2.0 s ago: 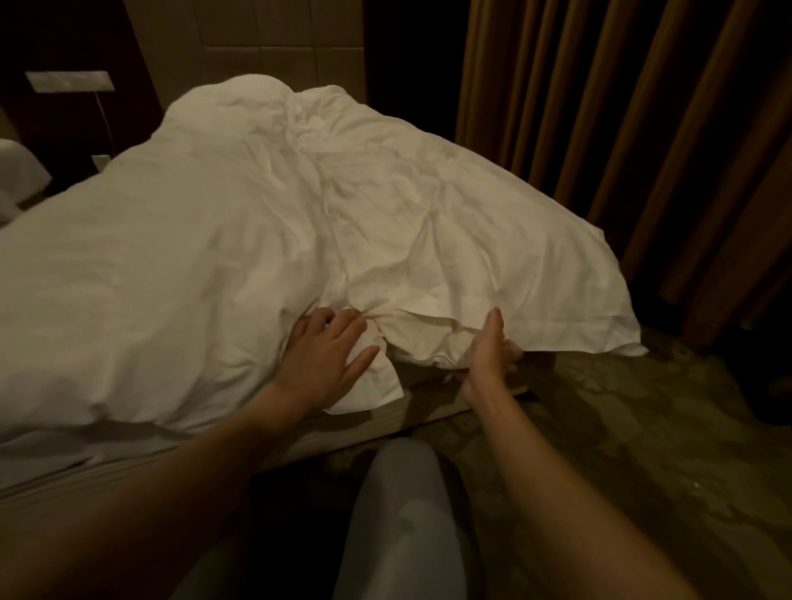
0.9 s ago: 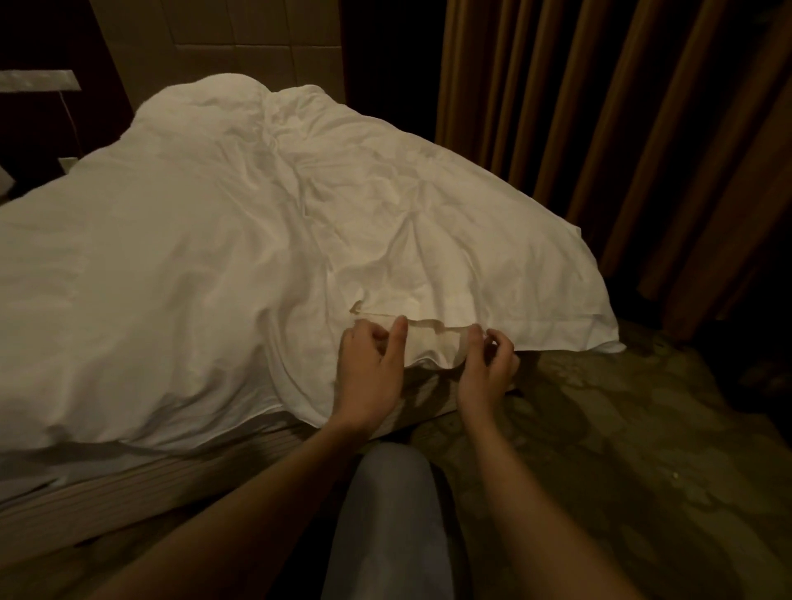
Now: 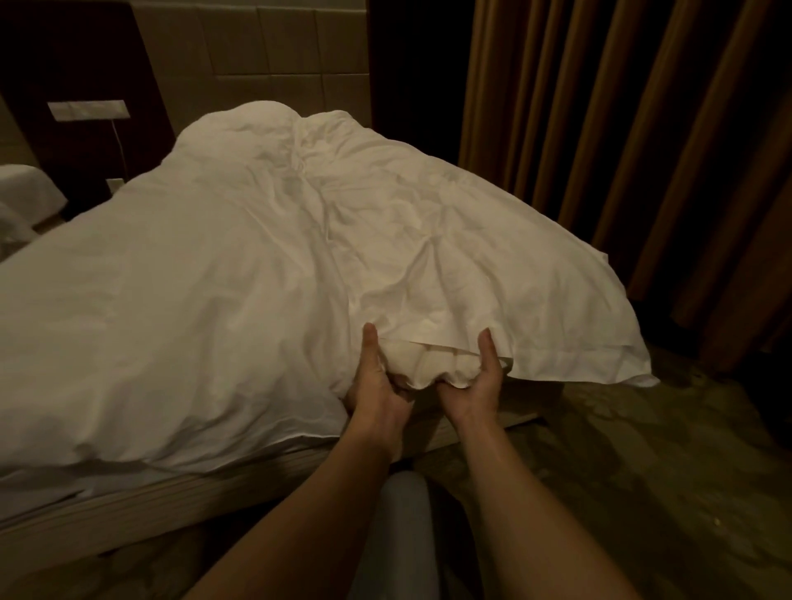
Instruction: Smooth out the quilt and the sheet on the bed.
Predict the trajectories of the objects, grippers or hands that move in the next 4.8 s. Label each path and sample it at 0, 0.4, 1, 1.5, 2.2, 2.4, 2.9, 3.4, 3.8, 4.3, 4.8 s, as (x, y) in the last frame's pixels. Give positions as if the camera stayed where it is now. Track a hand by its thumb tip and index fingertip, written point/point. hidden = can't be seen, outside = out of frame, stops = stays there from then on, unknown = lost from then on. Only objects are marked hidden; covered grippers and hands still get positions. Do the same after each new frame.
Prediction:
white quilt: (332, 257) (332, 260) (317, 244) (300, 251) (268, 258) (268, 253) (264, 243) (271, 254) (259, 247) (267, 255) (257, 258)
left hand: (383, 317)/(384, 343) (375, 315)/(381, 332) (349, 273)/(345, 273) (316, 380)/(331, 380) (190, 336)/(220, 341) (191, 310)/(233, 309) (165, 261)/(206, 262) (209, 313)/(238, 318) (198, 315)/(242, 320) (211, 327)/(272, 334) (177, 304)/(209, 322)
right hand: (474, 329)/(462, 325) (473, 334)/(460, 328) (502, 281)/(499, 291) (414, 336)/(402, 333) (387, 278)/(377, 287) (391, 259)/(385, 268) (418, 253)/(412, 252) (411, 334)/(401, 336) (420, 323)/(407, 318) (373, 355)/(348, 347) (415, 365)/(386, 355)

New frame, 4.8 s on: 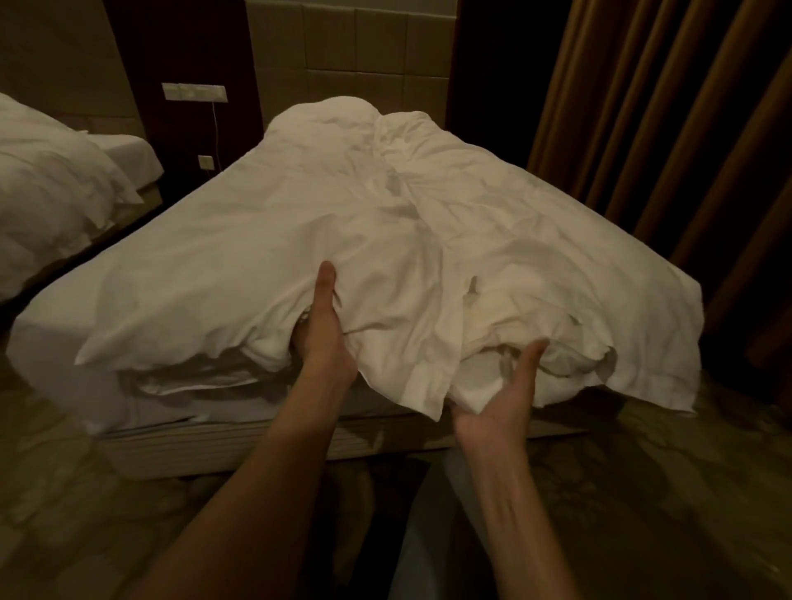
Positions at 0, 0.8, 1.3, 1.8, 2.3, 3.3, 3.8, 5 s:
white quilt: (398, 238) (390, 238) (391, 236) (394, 237) (393, 238) (409, 242) (427, 241) (432, 251)
left hand: (335, 266)/(336, 288) (325, 286)/(369, 300) (314, 273)/(343, 285) (315, 289)/(346, 292) (296, 279)/(283, 283) (478, 256)/(463, 301) (458, 251)/(457, 285) (520, 361)/(505, 407)
right hand: (531, 346)/(493, 337) (445, 334)/(419, 324) (503, 290)/(463, 284) (491, 332)/(458, 326) (498, 313)/(467, 306) (611, 320)/(567, 336) (617, 296)/(586, 305) (632, 360)/(600, 376)

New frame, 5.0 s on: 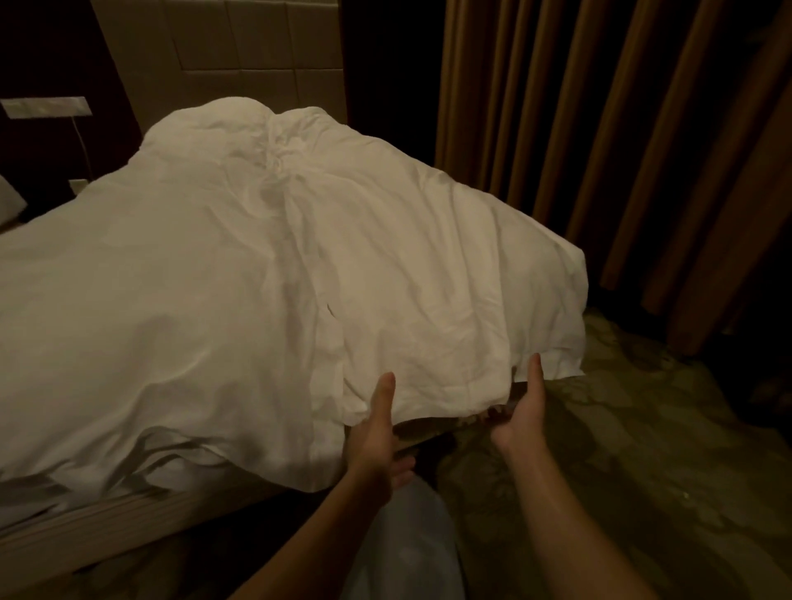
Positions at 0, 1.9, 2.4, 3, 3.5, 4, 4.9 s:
white quilt: (299, 262) hidden hidden (248, 227) (58, 221) (118, 261) (307, 318)

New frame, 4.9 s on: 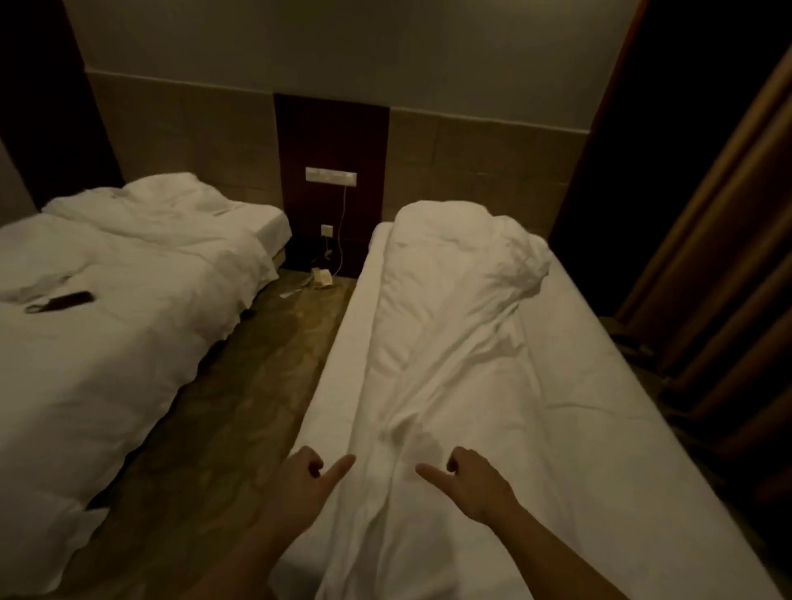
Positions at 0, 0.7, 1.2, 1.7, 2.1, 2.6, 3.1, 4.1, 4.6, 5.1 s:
white quilt: (445, 396) (445, 396) (445, 396) (445, 396) (445, 396) (477, 284) (463, 244) (430, 224) (457, 231) (459, 221)
left hand: (357, 452)/(326, 475) (389, 269)/(371, 284) (407, 219)/(393, 229) (452, 219)/(440, 228) (498, 236)/(494, 245) (512, 283)/(519, 296) (496, 234)/(489, 241) (454, 215)/(453, 221) (492, 226)/(501, 232) (502, 210)/(496, 222)
right hand: (416, 462)/(447, 474) (420, 294)/(446, 323) (423, 237)/(440, 263) (467, 240)/(479, 262) (499, 263)/(509, 286) (491, 272)/(495, 296) (483, 234)/(488, 257) (440, 215)/(441, 235) (473, 221)/(475, 241) (481, 206)/(480, 219)

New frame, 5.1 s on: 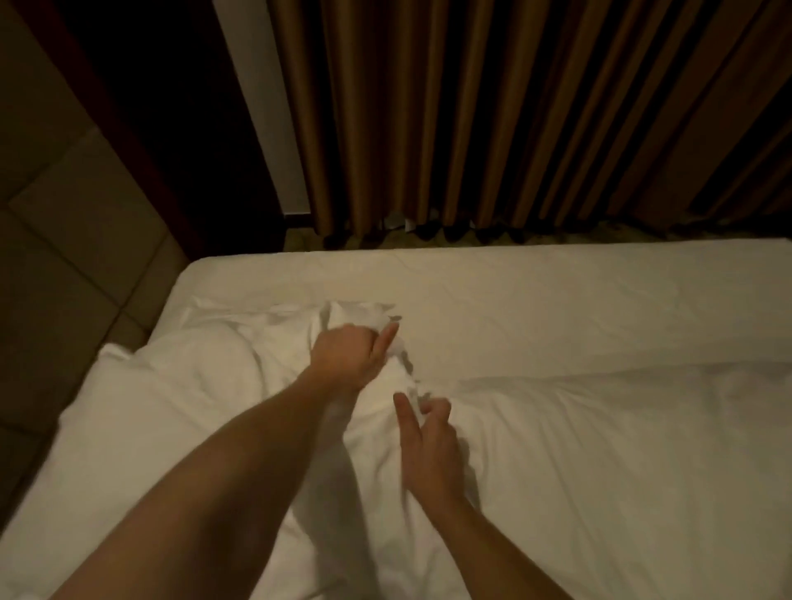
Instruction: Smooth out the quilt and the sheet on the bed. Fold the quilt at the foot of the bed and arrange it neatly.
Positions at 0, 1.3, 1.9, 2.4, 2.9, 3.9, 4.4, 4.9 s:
white quilt: (402, 489) outside (112, 583) (94, 578) outside (109, 596) outside outside
left hand: (392, 313)/(367, 342) outside outside outside outside outside outside outside
right hand: (398, 382)/(416, 395) outside outside outside outside outside outside outside/(118, 563)

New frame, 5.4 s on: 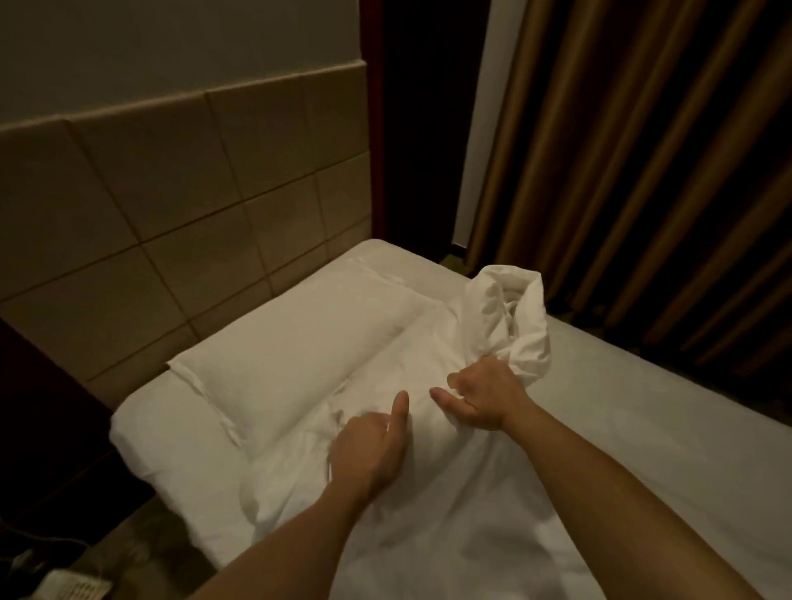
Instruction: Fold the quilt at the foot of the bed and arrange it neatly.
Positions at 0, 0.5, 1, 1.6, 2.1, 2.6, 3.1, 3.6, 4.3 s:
white quilt: (458, 482) (475, 492) (474, 504) (529, 540) stops
left hand: (407, 395)/(403, 447) (493, 490)/(465, 510) (562, 577)/(529, 593) (518, 512)/(477, 483) (528, 556)/(480, 524) outside outside unknown
right hand: (438, 390)/(470, 401) (491, 432)/(521, 443) (537, 502)/(541, 499) (515, 449)/(505, 414) (546, 468)/(544, 427) outside outside unknown

